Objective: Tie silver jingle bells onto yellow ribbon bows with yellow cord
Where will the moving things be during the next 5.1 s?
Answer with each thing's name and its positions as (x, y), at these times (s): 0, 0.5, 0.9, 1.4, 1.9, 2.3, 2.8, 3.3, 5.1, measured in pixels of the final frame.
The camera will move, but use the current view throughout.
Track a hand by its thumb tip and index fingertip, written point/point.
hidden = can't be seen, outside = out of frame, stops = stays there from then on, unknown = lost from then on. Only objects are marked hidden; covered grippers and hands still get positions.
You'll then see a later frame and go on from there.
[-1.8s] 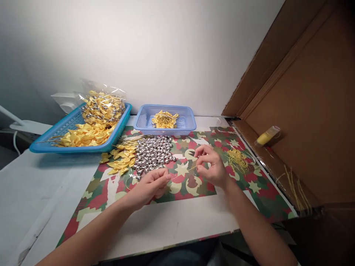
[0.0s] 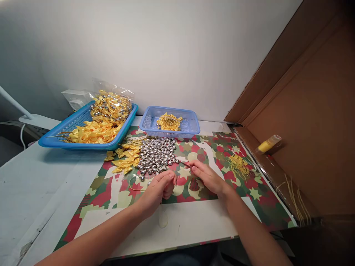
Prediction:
pink-handled thread snips: (187, 165) (187, 171) (185, 173) (196, 160) (200, 160) stops
length of yellow cord: (162, 214) (164, 215) (164, 216) (162, 214) (168, 234) (185, 207) (231, 165) (233, 175) hidden
left hand: (176, 173)/(171, 186) (178, 175)/(170, 189) (179, 177)/(171, 191) (176, 175)/(168, 189) outside outside (229, 240)/(260, 234) outside (178, 121)/(183, 125)
right hand: (192, 165)/(188, 171) (190, 167)/(196, 180) (187, 169)/(195, 182) (197, 158)/(200, 161) (163, 203)/(160, 226) (205, 131)/(206, 140) (229, 95)/(221, 100) (232, 75)/(217, 83) unknown

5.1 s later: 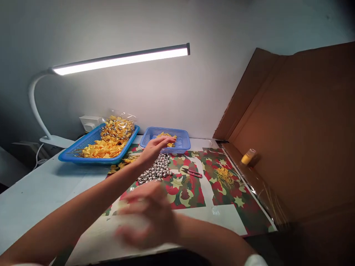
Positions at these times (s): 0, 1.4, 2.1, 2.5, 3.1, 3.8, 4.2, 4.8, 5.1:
length of yellow cord: hidden (180, 188) (169, 189) (169, 192) (169, 192) (170, 192) (170, 192) (168, 192) (172, 189)
yellow ribbon bow: hidden (135, 174) (164, 174) (163, 180) (162, 178) (165, 184) (164, 183) (161, 184) (165, 182)
left hand: (171, 139)/(175, 142) (136, 179)/(134, 177) (161, 172)/(162, 173) (164, 178)/(161, 182) (160, 183)/(158, 181) (164, 183)/(164, 179) (164, 183)/(164, 179) (163, 184)/(164, 184) (161, 186)/(167, 186)

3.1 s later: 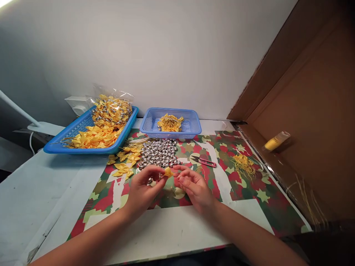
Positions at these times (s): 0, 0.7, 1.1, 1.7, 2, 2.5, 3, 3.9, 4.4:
length of yellow cord: (178, 191) (179, 191) (179, 192) (176, 190) (182, 188) (180, 190) (179, 192) (197, 174) (197, 175)
yellow ribbon bow: (168, 173) (171, 180) (170, 178) (167, 180) (171, 178) (173, 175) (172, 181) (173, 187) (173, 189)
left hand: (165, 177)/(164, 175) (171, 177)/(171, 172) (170, 177)/(170, 172) (169, 179)/(170, 179) (167, 181)/(175, 183) (173, 180)/(171, 181) (170, 180)/(172, 174) (168, 189)/(170, 182) (170, 192)/(171, 184)
right hand: (178, 179)/(178, 181) (180, 176)/(181, 178) (182, 175)/(182, 179) (181, 174)/(181, 178) (181, 177)/(179, 178) (179, 179)/(178, 180) (181, 186)/(179, 190) (181, 192)/(178, 195) (182, 193)/(178, 198)

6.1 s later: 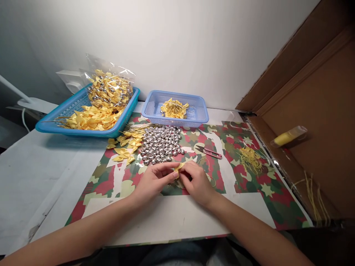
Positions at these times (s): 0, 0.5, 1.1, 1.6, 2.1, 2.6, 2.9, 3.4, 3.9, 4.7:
left hand: (181, 174)/(181, 166) (182, 175)/(182, 168) (182, 176)/(183, 169) (182, 175)/(183, 169) (182, 174)/(183, 166) (178, 174)/(180, 164) (179, 177)/(181, 167) (178, 176)/(179, 164) (174, 174)/(175, 159) (175, 178)/(177, 163)
right hand: (180, 172)/(179, 179) (181, 173)/(180, 180) (182, 173)/(181, 182) (181, 173)/(181, 181) (180, 172)/(179, 178) (182, 172)/(179, 176) (182, 171)/(181, 177) (181, 174)/(175, 178) (183, 175)/(177, 175) (186, 177)/(178, 179)

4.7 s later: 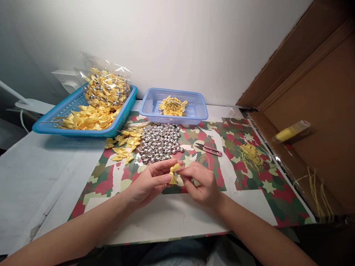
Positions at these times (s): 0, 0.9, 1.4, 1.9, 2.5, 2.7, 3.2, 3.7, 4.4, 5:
left hand: (173, 177)/(175, 162) (173, 177)/(174, 161) (173, 177)/(175, 162) (172, 177)/(175, 162) (174, 180)/(177, 165) (176, 181)/(179, 166) (172, 178)/(174, 166) (173, 179)/(175, 165) (178, 177)/(180, 166) (181, 175)/(183, 166)

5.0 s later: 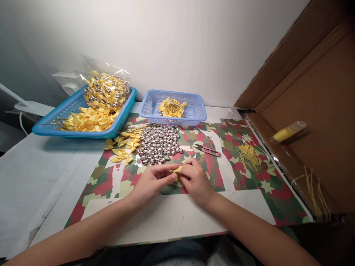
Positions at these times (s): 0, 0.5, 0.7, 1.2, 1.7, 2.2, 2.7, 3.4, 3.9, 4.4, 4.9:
length of yellow cord: (207, 172) (207, 172) (207, 172) (191, 175) (185, 179) (198, 176) (283, 161) (210, 185) (212, 177) stops
yellow ribbon bow: (177, 172) (177, 171) (177, 171) (176, 171) (176, 181) (179, 171) (174, 164) (175, 160) stops
silver jingle bell: hidden hidden hidden hidden hidden hidden hidden (145, 176) (155, 172) (156, 195) (162, 172)
left hand: (180, 176)/(182, 167) (180, 176)/(183, 167) (179, 176)/(182, 166) (179, 177)/(182, 167) (177, 182)/(186, 176) (180, 176)/(184, 169) (170, 167)/(180, 159) (144, 166)/(145, 163) (154, 175)/(155, 173) (166, 208)/(166, 187) (164, 173)/(163, 174)
right hand: (179, 172)/(176, 183) (177, 172)/(174, 180) (176, 172)/(173, 178) (183, 168)/(179, 169) (182, 169)/(175, 171) (199, 150)/(195, 157) unknown

